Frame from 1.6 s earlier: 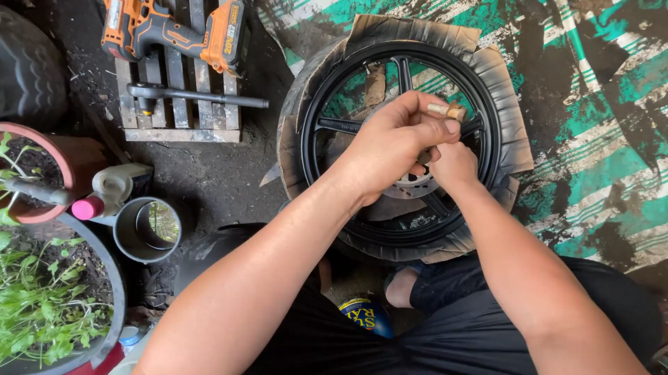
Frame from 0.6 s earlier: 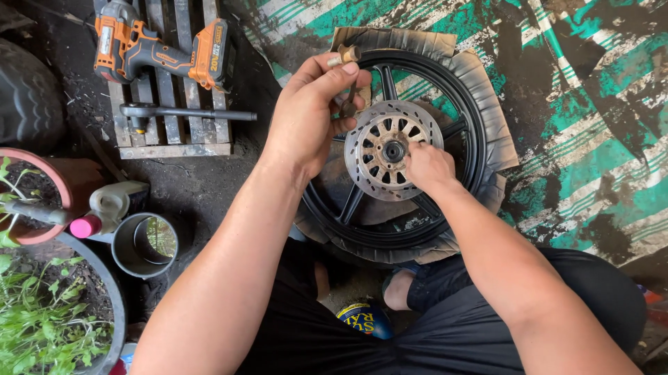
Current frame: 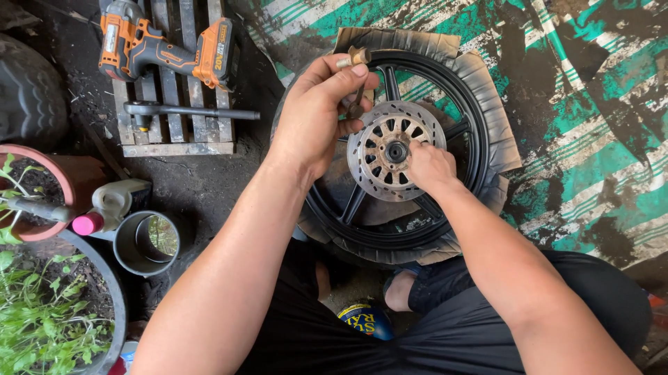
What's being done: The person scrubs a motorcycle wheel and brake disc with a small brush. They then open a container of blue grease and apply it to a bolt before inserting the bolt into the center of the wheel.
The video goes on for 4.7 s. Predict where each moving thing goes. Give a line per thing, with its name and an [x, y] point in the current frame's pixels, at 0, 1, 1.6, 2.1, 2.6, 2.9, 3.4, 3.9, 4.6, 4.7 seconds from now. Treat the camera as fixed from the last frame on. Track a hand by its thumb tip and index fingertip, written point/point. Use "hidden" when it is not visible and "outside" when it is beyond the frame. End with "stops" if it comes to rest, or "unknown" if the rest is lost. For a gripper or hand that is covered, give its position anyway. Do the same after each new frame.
brass-colored flange bolts: [354, 58] [364, 63] [366, 66] [367, 69] [367, 70] [368, 67] [366, 69] [367, 70] [365, 76] [364, 77]
left hand: [357, 71]/[358, 69] [367, 75]/[370, 72] [367, 78]/[372, 77] [370, 81]/[373, 80] [370, 81]/[373, 80] [370, 81]/[374, 78] [369, 79]/[372, 81] [376, 79]/[374, 77] [373, 83]/[369, 83] [371, 86]/[368, 85]
right hand: [412, 157]/[417, 153] [411, 151]/[419, 156] [409, 154]/[416, 158] [409, 151]/[414, 152] [408, 155]/[416, 154] [408, 149]/[417, 163] [412, 148]/[418, 163] [400, 141]/[403, 132] [398, 135]/[408, 135] [398, 134]/[408, 138]

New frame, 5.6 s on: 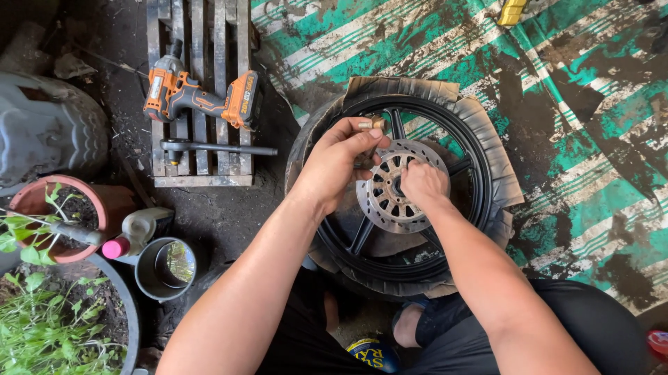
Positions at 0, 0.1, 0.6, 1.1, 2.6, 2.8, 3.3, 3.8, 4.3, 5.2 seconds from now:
brass-colored flange bolts: [372, 125] [372, 125] [372, 124] [400, 154] [419, 183] [409, 179] [418, 174] [428, 173] [426, 172] hidden
left hand: [378, 131]/[376, 130] [379, 133]/[377, 131] [369, 122]/[376, 131] [391, 160]/[405, 153] [398, 173]/[396, 163] [392, 171]/[391, 159] [374, 183]/[378, 177] [373, 187]/[377, 182] [370, 190]/[373, 185] [386, 142]/[384, 137]
right hand: [404, 170]/[414, 175] [404, 171]/[414, 175] [403, 171]/[413, 173] [446, 155]/[433, 130] [427, 177]/[431, 170] [421, 187]/[421, 180] [422, 178]/[423, 173] [434, 177]/[432, 171] [433, 178]/[434, 172] [420, 188]/[421, 180]

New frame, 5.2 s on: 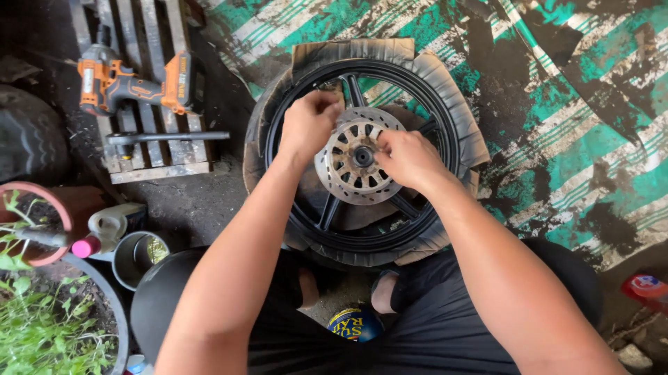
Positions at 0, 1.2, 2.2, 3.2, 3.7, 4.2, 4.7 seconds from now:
left hand: [338, 109]/[337, 104] [307, 181]/[304, 160] [307, 188]/[306, 166] [302, 190]/[300, 166] [301, 189]/[299, 165] [303, 188]/[300, 165] [302, 176]/[296, 152]
right hand: [378, 155]/[381, 147] [363, 155]/[368, 145] [359, 146]/[369, 144] [353, 148]/[365, 147] [348, 148]/[361, 152] [346, 148]/[354, 153] [364, 171]/[379, 176]

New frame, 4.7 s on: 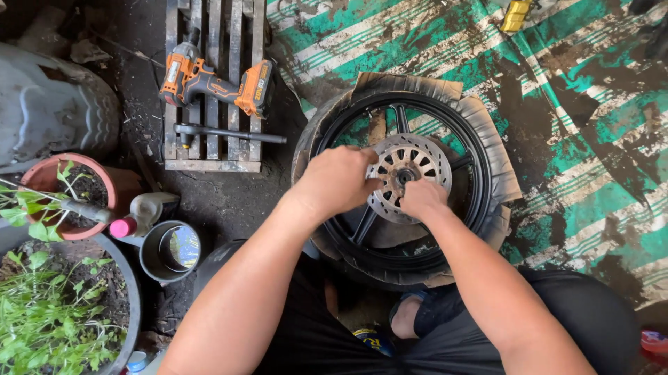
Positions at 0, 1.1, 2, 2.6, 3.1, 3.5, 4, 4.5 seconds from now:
left hand: [376, 184]/[369, 163] [367, 181]/[362, 160] [363, 182]/[358, 161] stops
right hand: [403, 194]/[415, 201] [394, 187]/[406, 192] [395, 185]/[401, 192] [389, 187]/[400, 186] [389, 186]/[400, 192] [391, 186]/[401, 192] [395, 185]/[408, 185] [392, 186]/[401, 190]

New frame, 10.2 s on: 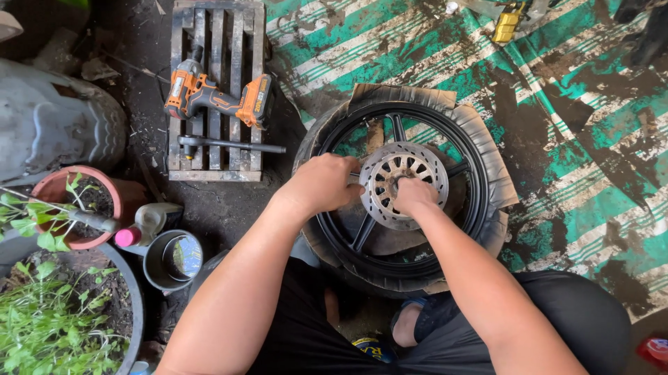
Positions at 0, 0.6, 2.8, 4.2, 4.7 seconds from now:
left hand: [356, 190]/[353, 171] [392, 132]/[371, 140] [327, 238]/[306, 182] [139, 154]/[120, 136] [255, 182]/[241, 143]
right hand: [398, 196]/[404, 193] [460, 149]/[468, 136] unknown

